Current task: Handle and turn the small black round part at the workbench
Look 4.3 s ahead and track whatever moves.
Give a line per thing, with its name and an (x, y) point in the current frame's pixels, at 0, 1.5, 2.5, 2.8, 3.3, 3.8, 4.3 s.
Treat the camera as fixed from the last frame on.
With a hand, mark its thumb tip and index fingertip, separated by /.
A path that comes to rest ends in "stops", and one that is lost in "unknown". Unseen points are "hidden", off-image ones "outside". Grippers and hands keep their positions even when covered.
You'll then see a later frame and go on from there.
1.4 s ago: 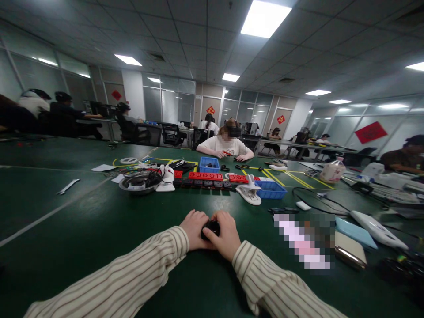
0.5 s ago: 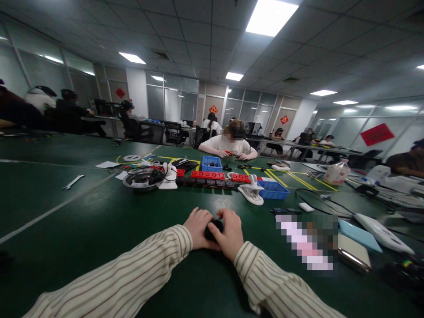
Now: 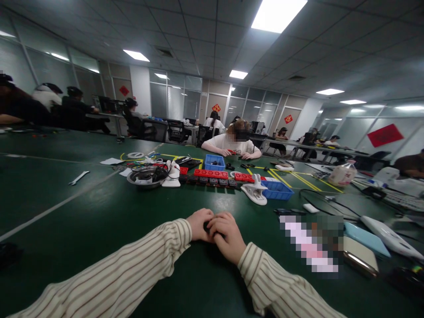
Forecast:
left hand: (215, 242)/(213, 229) (220, 243)/(216, 225) (219, 240)/(214, 224) (215, 246)/(217, 226) (220, 245)/(215, 225) (215, 246)/(218, 220) (216, 243)/(216, 226)
right hand: (218, 234)/(212, 237) (211, 224)/(218, 222) (214, 224)/(215, 221) (217, 231)/(208, 229) (212, 225)/(216, 220) (215, 233)/(211, 222) (214, 226)/(213, 224)

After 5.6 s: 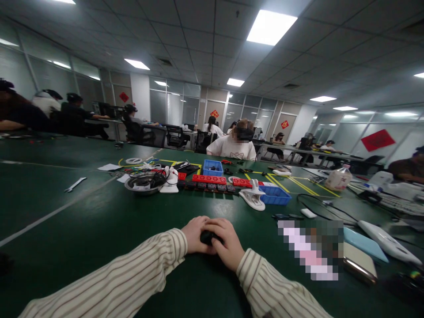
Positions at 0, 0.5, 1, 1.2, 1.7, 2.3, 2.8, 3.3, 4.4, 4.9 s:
right hand: (214, 239)/(203, 231) (210, 233)/(212, 231) (212, 234)/(210, 225) (209, 232)/(214, 228) (214, 240)/(206, 237) (211, 235)/(209, 233) (211, 234)/(212, 224) (214, 240)/(208, 238) (211, 241)/(206, 233) (210, 235)/(210, 231)

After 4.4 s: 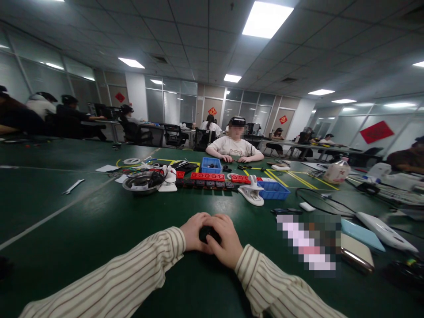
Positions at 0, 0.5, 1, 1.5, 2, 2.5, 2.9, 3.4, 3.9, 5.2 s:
left hand: (211, 253)/(214, 225) (211, 247)/(212, 229) (212, 253)/(213, 220) (210, 248)/(211, 233) (214, 252)/(212, 225) (209, 248)/(211, 235) (215, 253)/(212, 228) (210, 251)/(211, 234) (214, 250)/(211, 231) (209, 250)/(210, 235)
right hand: (209, 238)/(204, 230) (208, 232)/(208, 227) (206, 232)/(209, 220) (213, 240)/(207, 236) (206, 230)/(211, 225) (214, 240)/(205, 239) (207, 228)/(213, 222) (213, 239)/(202, 238) (207, 229)/(212, 227) (214, 240)/(205, 238)

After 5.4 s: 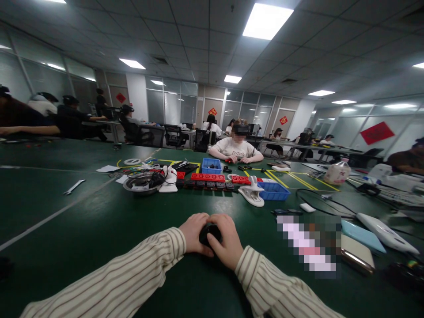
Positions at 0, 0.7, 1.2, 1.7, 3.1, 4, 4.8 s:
left hand: (211, 256)/(213, 225) (209, 250)/(210, 236) (214, 255)/(211, 225) (209, 251)/(210, 236) (213, 259)/(213, 221) (215, 253)/(210, 228) (215, 256)/(212, 227)
right hand: (210, 235)/(207, 225) (212, 242)/(202, 239) (209, 229)/(214, 220) (214, 241)/(204, 237) (207, 237)/(210, 223) (207, 235)/(210, 228) (207, 236)/(208, 226)

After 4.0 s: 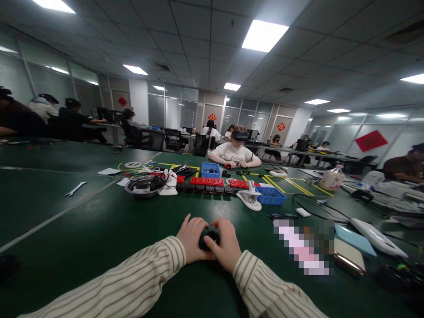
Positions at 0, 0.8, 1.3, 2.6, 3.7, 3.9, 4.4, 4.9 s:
left hand: (213, 255)/(209, 230) (214, 257)/(211, 229) (210, 257)/(212, 239) (213, 261)/(209, 236) (211, 256)/(208, 238) (209, 256)/(210, 240) (213, 256)/(210, 235) (210, 258)/(212, 236)
right hand: (206, 237)/(210, 229) (206, 238)/(207, 228) (210, 241)/(202, 238) (207, 235)/(210, 229) (207, 240)/(205, 237) (211, 244)/(203, 242) (205, 238)/(209, 234) (209, 243)/(202, 238)

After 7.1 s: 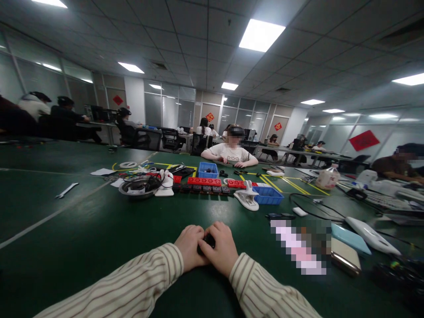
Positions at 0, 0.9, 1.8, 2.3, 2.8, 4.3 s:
left hand: (210, 258)/(206, 244) (208, 258)/(207, 241) (207, 258)/(209, 240) (206, 267)/(210, 230) (206, 257)/(206, 240) (207, 263)/(207, 238)

